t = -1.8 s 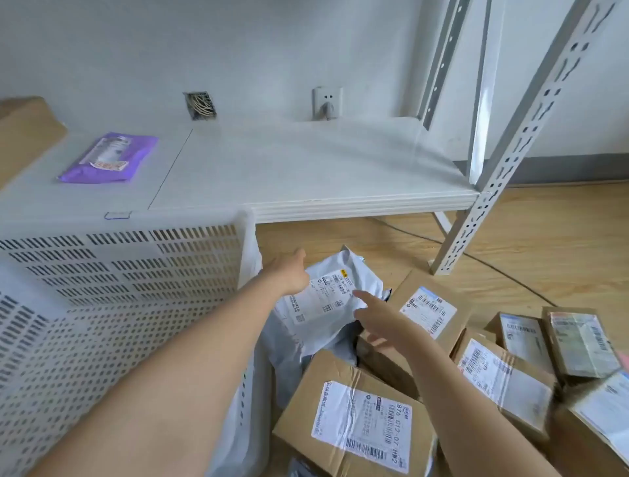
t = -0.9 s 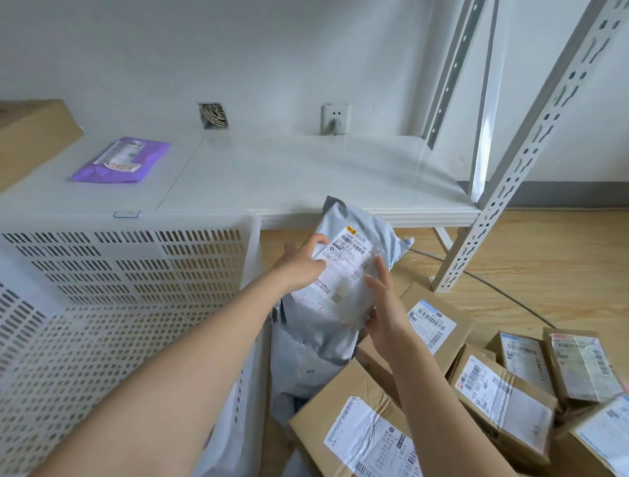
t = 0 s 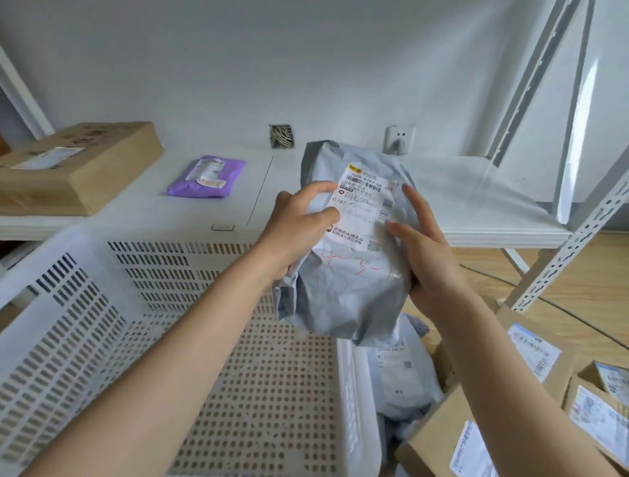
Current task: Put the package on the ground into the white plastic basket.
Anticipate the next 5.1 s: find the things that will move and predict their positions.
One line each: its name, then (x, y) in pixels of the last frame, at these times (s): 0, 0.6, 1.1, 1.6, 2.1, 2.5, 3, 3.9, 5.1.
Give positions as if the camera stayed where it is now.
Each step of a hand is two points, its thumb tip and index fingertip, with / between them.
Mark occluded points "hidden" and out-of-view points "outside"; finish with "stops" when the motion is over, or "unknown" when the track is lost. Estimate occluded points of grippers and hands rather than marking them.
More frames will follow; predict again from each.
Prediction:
gray mailer bag with yellow-marked label: (349, 244) (281, 328) (293, 330) (297, 344) (300, 368) stops
large cardboard box with wrinkled label: (447, 441) (447, 441) (447, 441) (447, 441) (447, 441) (447, 441) (447, 441) outside (463, 332)
left hand: (335, 209)/(343, 180) (278, 306)/(283, 281) (285, 334)/(290, 304) (286, 345)/(285, 316) (285, 315)/(280, 303) (304, 281)/(303, 271) (392, 261)/(389, 246) (474, 422)/(434, 385) (430, 322)/(427, 249)
right hand: (382, 224)/(394, 183) (314, 306)/(306, 280) (315, 323)/(313, 297) (314, 340)/(316, 317) (308, 285)/(307, 261) (385, 273)/(384, 255) (463, 298)/(456, 277) (527, 457)/(503, 429) (510, 308)/(506, 280)

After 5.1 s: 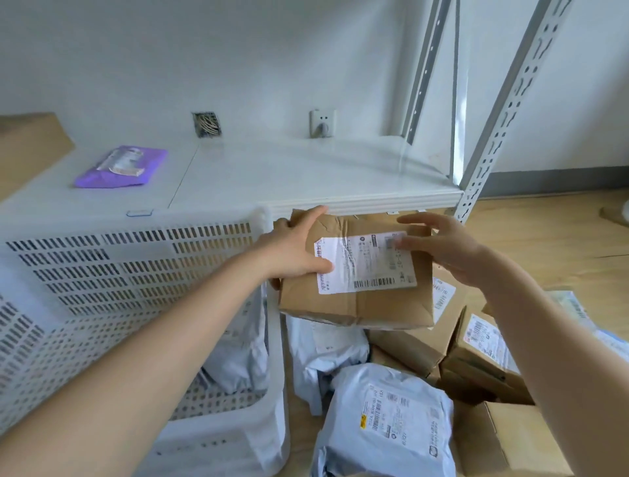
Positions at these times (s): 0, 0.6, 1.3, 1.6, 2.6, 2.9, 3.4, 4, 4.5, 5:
large cardboard box with wrinkled label: (359, 270) (304, 199) (246, 258) (207, 282) (229, 285) (224, 284) (223, 289) stops
cardboard box with blue-striped label: (428, 325) (428, 325) (428, 325) (428, 325) (428, 325) (428, 325) (428, 325) (428, 325) (420, 308) (420, 302)
left hand: (329, 265)/(324, 203) (263, 214)/(255, 159) (208, 243)/(205, 220) (206, 256)/(208, 218) (211, 282)/(209, 257) (212, 280)/(199, 251) (241, 245)/(245, 228) (334, 272)/(328, 255) (388, 294)/(382, 280) (401, 299)/(394, 274)
right hand: (392, 244)/(392, 223) (322, 157)/(324, 106) (291, 199)/(312, 187) (249, 209)/(275, 187) (250, 282)/(254, 259) (246, 266)/(240, 263) (337, 249)/(320, 236) (382, 278)/(367, 264) (442, 309)/(441, 280) (447, 288)/(454, 263)

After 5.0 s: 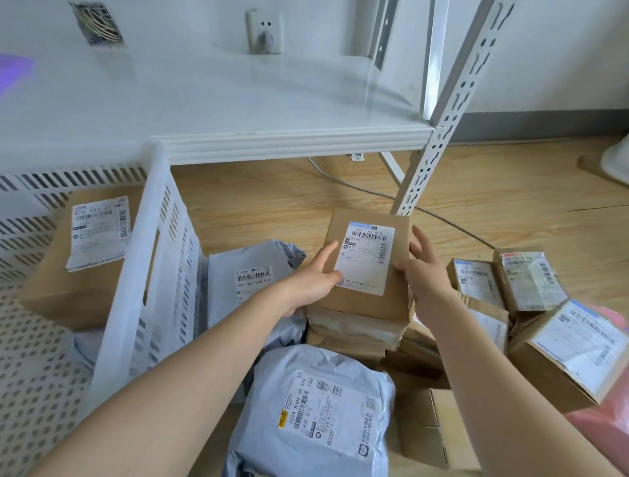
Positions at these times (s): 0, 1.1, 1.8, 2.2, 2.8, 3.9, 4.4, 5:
cardboard box with blue-striped label: (364, 273) outside outside outside (58, 296) (31, 331) stops
gray mailer bag with white barcode label: (251, 287) (251, 287) (251, 287) (251, 287) (251, 287) (251, 287) (251, 287) (258, 305)
left hand: (341, 270)/(337, 237) outside outside outside (30, 312)/(49, 279) (7, 194)/(30, 189) (196, 176)/(216, 180) (221, 284)/(216, 270)
right hand: (398, 256)/(411, 223) (90, 96)/(101, 44) outside (18, 275)/(35, 273) (61, 326)/(68, 292) (124, 195)/(141, 187) (301, 232)/(308, 231) (318, 279)/(310, 276)

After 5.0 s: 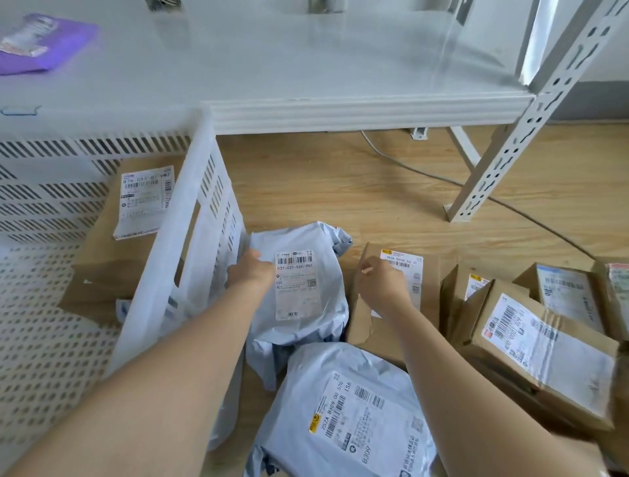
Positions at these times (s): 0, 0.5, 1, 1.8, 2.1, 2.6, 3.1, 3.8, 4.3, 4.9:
gray mailer bag with white barcode label: (297, 293) (296, 290) (320, 242) (318, 123) (118, 61) outside outside (43, 254) (34, 259) (10, 238)
left hand: (261, 267)/(257, 251) (272, 284)/(261, 258) (285, 234)/(283, 205) (278, 94)/(286, 33) (86, 28)/outside outside outside (47, 239)/(47, 203) (32, 229)/(35, 205) (118, 146)/(138, 148)
right hand: (366, 272)/(357, 267) (323, 291)/(320, 267) (358, 252)/(348, 224) (389, 119)/(390, 66) (230, 49)/outside outside (15, 212)/(26, 179) (101, 237)/(101, 207) (98, 221)/(107, 205) (269, 162)/(286, 177)

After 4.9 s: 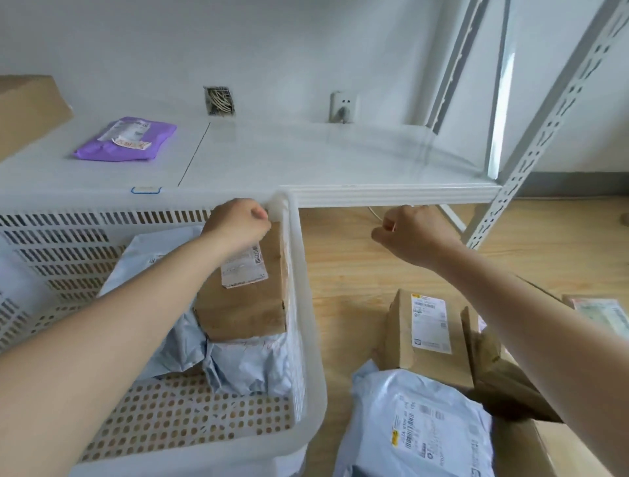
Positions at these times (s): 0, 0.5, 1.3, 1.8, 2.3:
cardboard box with yellow-marked label: (428, 336) (428, 336) (433, 336) (426, 331) (429, 272)
left hand: (262, 218)/(269, 219) (390, 234)/(398, 232) (398, 317)/(398, 308) (405, 333)/(401, 306) (403, 264)/(403, 237)
right hand: (375, 230)/(388, 239) (479, 285)/(479, 291) (452, 345)/(450, 329) (446, 342)/(444, 317) (463, 278)/(468, 248)

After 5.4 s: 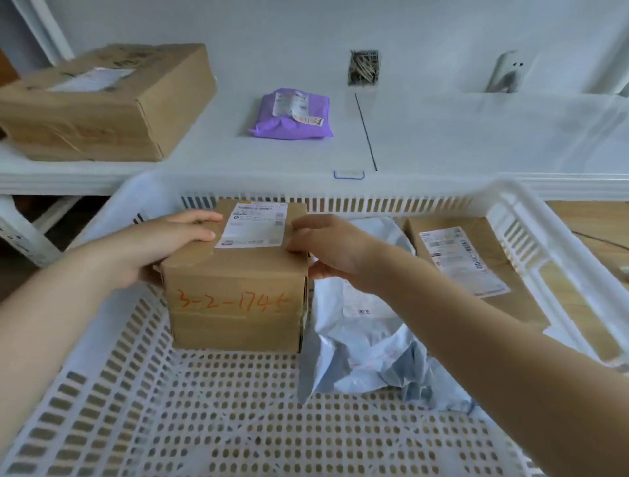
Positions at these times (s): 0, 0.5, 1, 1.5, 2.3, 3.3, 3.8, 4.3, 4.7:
cardboard box with yellow-marked label: (241, 275) (253, 303) (270, 313) stops
left hand: (215, 230)/(227, 218) (237, 291)/(220, 266) (255, 296)/(246, 286) (255, 254)/(258, 266) outside outside outside outside outside
right hand: (290, 246)/(277, 240) (276, 292)/(275, 276) (276, 300)/(277, 297) (341, 260)/(332, 265) outside outside outside outside outside

